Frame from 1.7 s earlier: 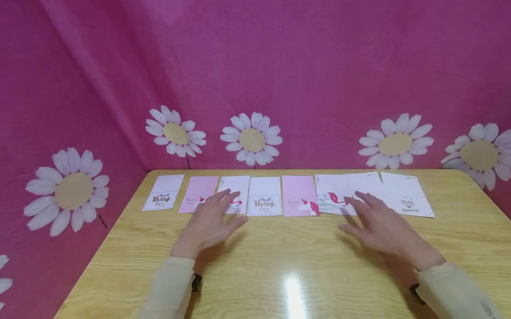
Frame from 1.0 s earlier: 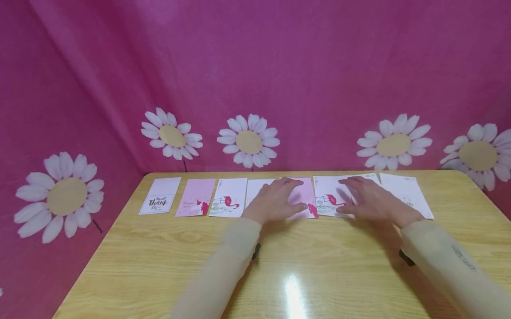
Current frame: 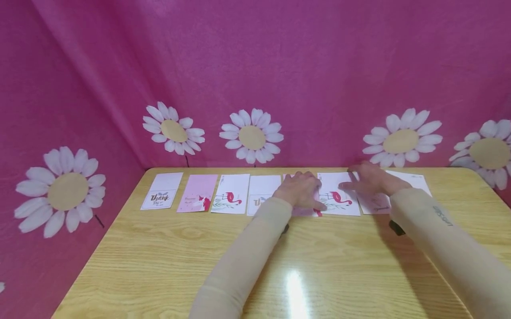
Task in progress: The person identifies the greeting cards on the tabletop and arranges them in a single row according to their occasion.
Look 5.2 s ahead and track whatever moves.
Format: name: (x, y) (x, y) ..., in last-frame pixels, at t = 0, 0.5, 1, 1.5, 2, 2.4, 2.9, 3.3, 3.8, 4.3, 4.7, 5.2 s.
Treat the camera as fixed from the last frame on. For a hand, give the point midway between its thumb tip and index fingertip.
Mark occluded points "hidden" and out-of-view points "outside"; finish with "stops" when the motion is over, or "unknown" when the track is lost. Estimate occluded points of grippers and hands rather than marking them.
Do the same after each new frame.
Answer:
white flamingo card: (338, 193) (338, 191) (338, 189) (339, 188) (343, 181) (336, 186) (318, 199) (300, 211) (269, 224) (240, 232) (217, 239) (192, 244)
left hand: (322, 199) (323, 196) (323, 195) (323, 194) (326, 182) (320, 185) (302, 195) (284, 206) (256, 216) (231, 224) (211, 229) (187, 235)
right hand: (341, 181) (346, 174) (346, 171) (351, 177) (358, 172) (353, 177) (335, 189) (318, 202) (289, 222) (260, 233) (239, 243) (213, 251)

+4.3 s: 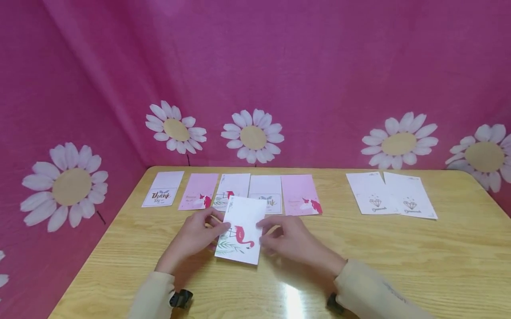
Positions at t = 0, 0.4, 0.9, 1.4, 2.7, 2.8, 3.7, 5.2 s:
white flamingo card: (241, 229) (219, 236) (194, 241) (169, 245) (137, 249) stops
left hand: (232, 222) (212, 227) (188, 233) (166, 238) (135, 243) (136, 243) (172, 209) (224, 189)
right hand: (261, 231) (239, 241) (214, 248) (195, 258) (159, 267) (159, 267) (216, 226) (248, 206)

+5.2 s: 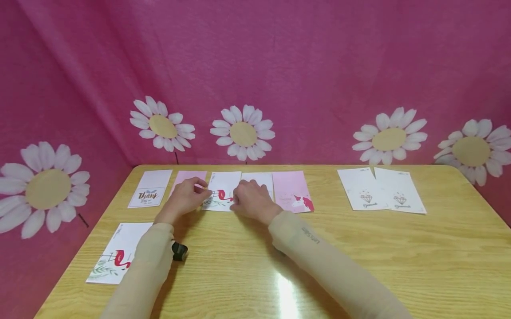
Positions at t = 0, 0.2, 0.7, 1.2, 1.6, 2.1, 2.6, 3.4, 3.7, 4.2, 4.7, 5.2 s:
white flamingo card: (222, 191) (222, 190) (222, 187) (222, 184) (219, 176) (220, 179) (219, 190) (208, 213) (203, 223) (189, 238) (175, 253) (163, 252)
left hand: (215, 188) (215, 187) (216, 179) (214, 177) (210, 172) (211, 175) (209, 186) (200, 204) (196, 211) (181, 226) (152, 234) (153, 234)
right hand: (239, 205) (239, 205) (239, 205) (237, 202) (238, 182) (242, 174) (241, 185) (231, 202) (225, 210) (205, 230) (193, 241) (183, 242)

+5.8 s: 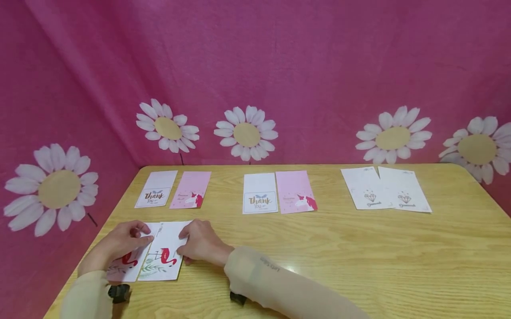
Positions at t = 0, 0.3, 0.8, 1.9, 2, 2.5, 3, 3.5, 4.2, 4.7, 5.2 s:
white thank-you card: (157, 189) (157, 189) (157, 189) (157, 189) (157, 189) (157, 189) (155, 188) (145, 181) (180, 180) (210, 186) (232, 195)
left hand: (160, 232) (160, 232) (160, 233) (157, 198) (159, 199) (158, 198) (156, 198) (142, 186) (177, 183) (205, 190) (225, 199)
right hand: (185, 243) (185, 244) (186, 243) (199, 202) (199, 201) (200, 198) (210, 193) (218, 191) (235, 185) (252, 183) (266, 185)

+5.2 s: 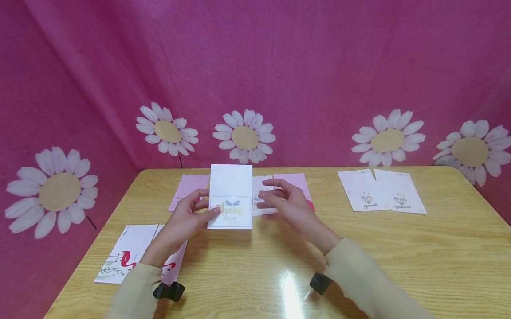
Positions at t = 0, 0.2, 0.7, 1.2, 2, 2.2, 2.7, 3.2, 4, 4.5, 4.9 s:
white thank-you card: (231, 197) (239, 200) (251, 212) (250, 227) (231, 246) (222, 251) (212, 252) (208, 252) stops
left hand: (224, 201) (231, 204) (243, 214) (239, 219) (220, 236) (213, 240) (204, 246) stops
right hand: (264, 187) (268, 191) (271, 200) (267, 212) (248, 236) (240, 242) (229, 244) (225, 244) (225, 246) (225, 248) (227, 250)

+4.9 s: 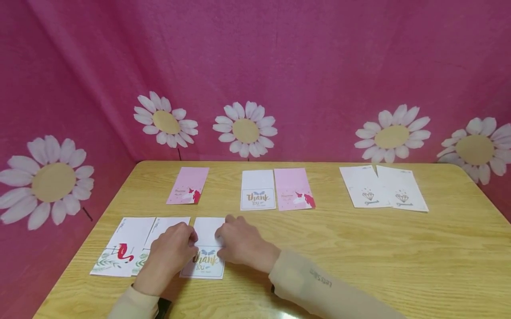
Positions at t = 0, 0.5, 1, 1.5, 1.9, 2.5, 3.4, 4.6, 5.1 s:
white thank-you card: (258, 190) (258, 190) (258, 190) (258, 190) (259, 189) (257, 190) (254, 190) (259, 176) (265, 180)
pink unicorn card: (294, 189) (294, 189) (294, 189) (299, 181) stops
left hand: (201, 243) (209, 226) (227, 226) (233, 212) (241, 187) (245, 183) (243, 183) (246, 174) (250, 175)
right hand: (225, 245) (234, 224) (264, 203) (277, 198) (277, 200) (273, 197) (270, 180) (276, 170) (283, 171)

